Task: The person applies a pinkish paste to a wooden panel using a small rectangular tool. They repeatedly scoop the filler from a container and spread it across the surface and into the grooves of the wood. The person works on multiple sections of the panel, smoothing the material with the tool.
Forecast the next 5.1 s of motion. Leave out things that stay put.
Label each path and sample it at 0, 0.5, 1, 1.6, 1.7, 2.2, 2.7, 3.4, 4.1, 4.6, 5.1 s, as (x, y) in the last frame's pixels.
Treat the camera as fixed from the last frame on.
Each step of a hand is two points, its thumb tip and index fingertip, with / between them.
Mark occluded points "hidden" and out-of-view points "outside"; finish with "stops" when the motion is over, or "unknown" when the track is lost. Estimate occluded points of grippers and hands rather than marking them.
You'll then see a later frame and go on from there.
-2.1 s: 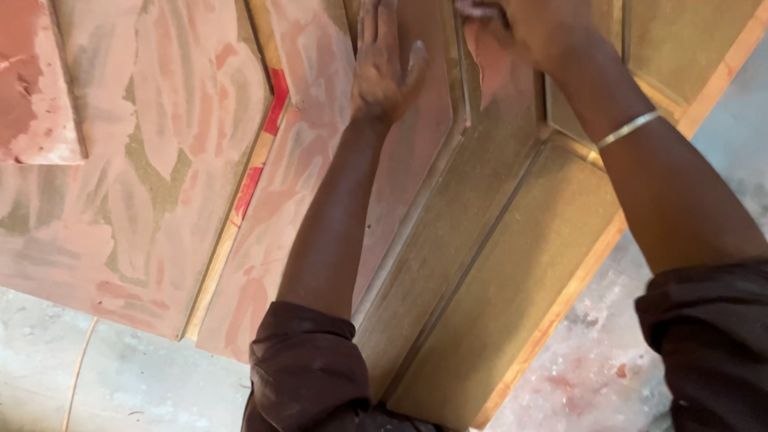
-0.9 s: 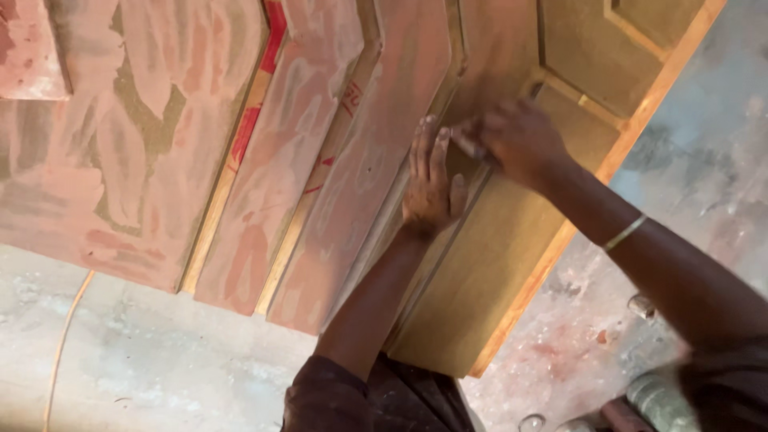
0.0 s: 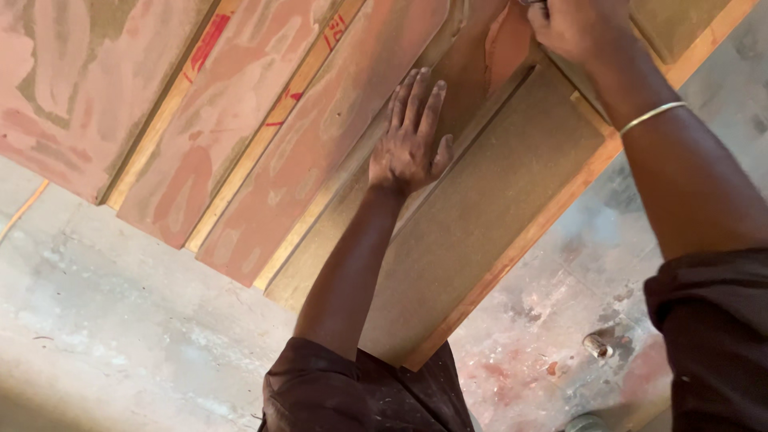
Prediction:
small rectangular putty scraper: (498, 78) (473, 98) (486, 73) (395, 189) (379, 207) (403, 181) (326, 279) (291, 352) (36, 260) outside outside
left hand: (446, 139)/(437, 81) (425, 139)/(410, 89) (371, 207)/(361, 165) (313, 245)/(307, 209) (308, 257)/(302, 222) (299, 292)/(294, 260) (247, 343)/(233, 315) (246, 377)/(237, 358) outside outside outside

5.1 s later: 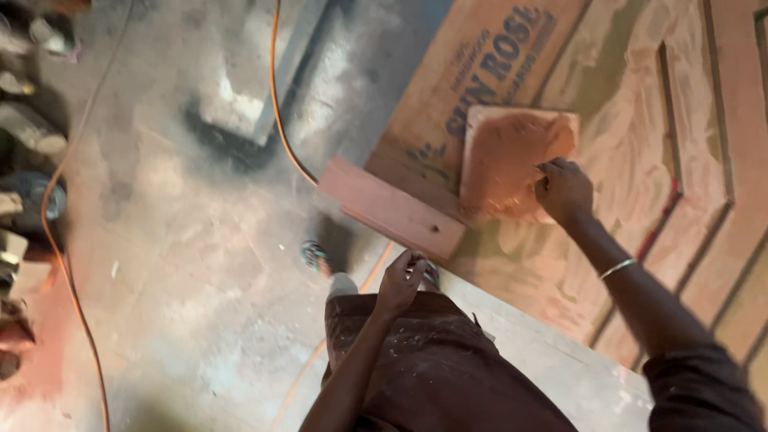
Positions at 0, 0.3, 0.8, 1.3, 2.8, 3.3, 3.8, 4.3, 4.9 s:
small rectangular putty scraper: (544, 178) (356, 153) (269, 63) outside outside outside outside outside outside
left hand: (423, 261)/(422, 261) (299, 184)/(302, 190) (160, 29)/(174, 40) outside outside outside outside outside outside
right hand: (541, 182)/(536, 171) (369, 155)/(371, 150) (272, 62)/(279, 67) outside outside outside outside unknown

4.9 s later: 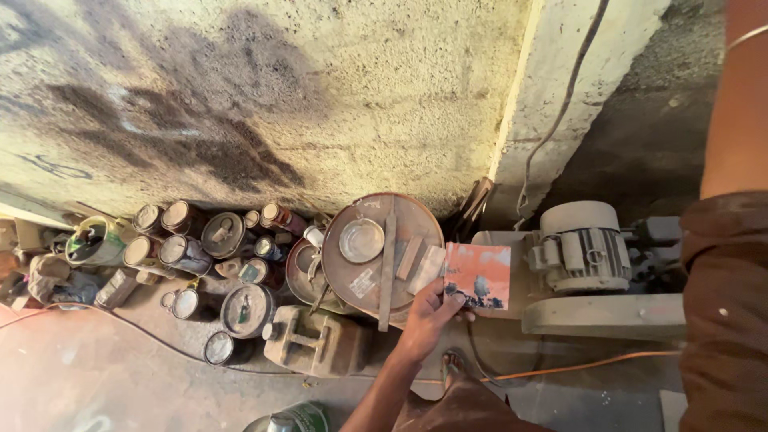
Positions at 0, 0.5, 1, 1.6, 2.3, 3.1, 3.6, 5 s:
small rectangular putty scraper: (476, 277) (348, 322) outside outside outside outside outside outside
left hand: (462, 297)/(470, 287) (344, 353)/(351, 346) outside outside outside outside outside outside
right hand: (564, 33)/(580, 24) (402, 278)/(386, 251) outside outside outside outside outside outside

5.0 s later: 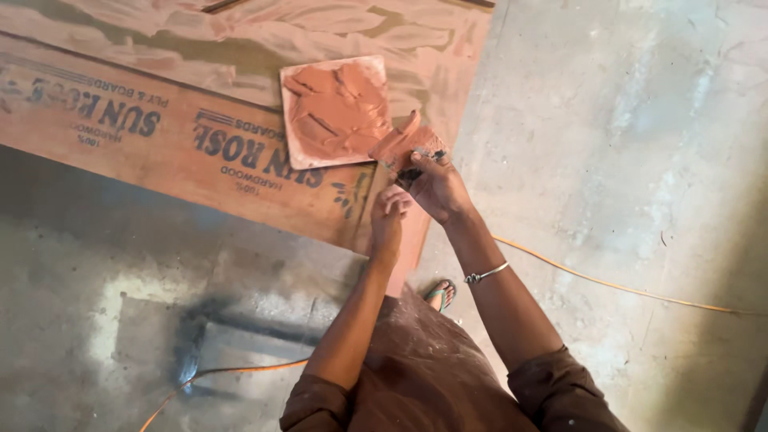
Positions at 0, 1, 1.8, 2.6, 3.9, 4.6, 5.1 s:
small rectangular putty scraper: (408, 150) outside outside outside outside outside outside
left hand: (397, 201)/(396, 192) (516, 24)/(520, 21) outside outside outside outside outside
right hand: (416, 155)/(407, 151) outside outside outside outside outside outside

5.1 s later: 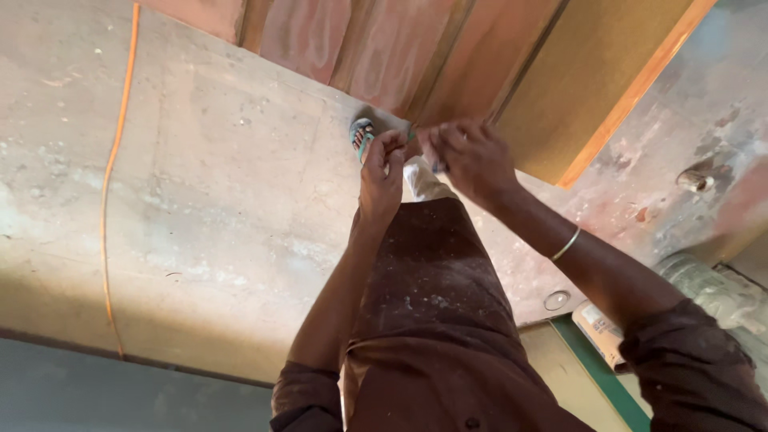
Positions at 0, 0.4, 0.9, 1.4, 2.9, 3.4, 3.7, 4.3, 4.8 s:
small rectangular putty scraper: (432, 149) (457, 118) outside (470, 86) outside outside outside outside outside
left hand: (398, 150)/(400, 134) (407, 155)/(407, 139) (399, 162)/(399, 150) (358, 142)/(358, 127) outside outside outside outside outside
right hand: (440, 151)/(432, 131) (468, 127)/(454, 104) (521, 3)/outside (471, 86)/(463, 78) outside outside outside outside outside

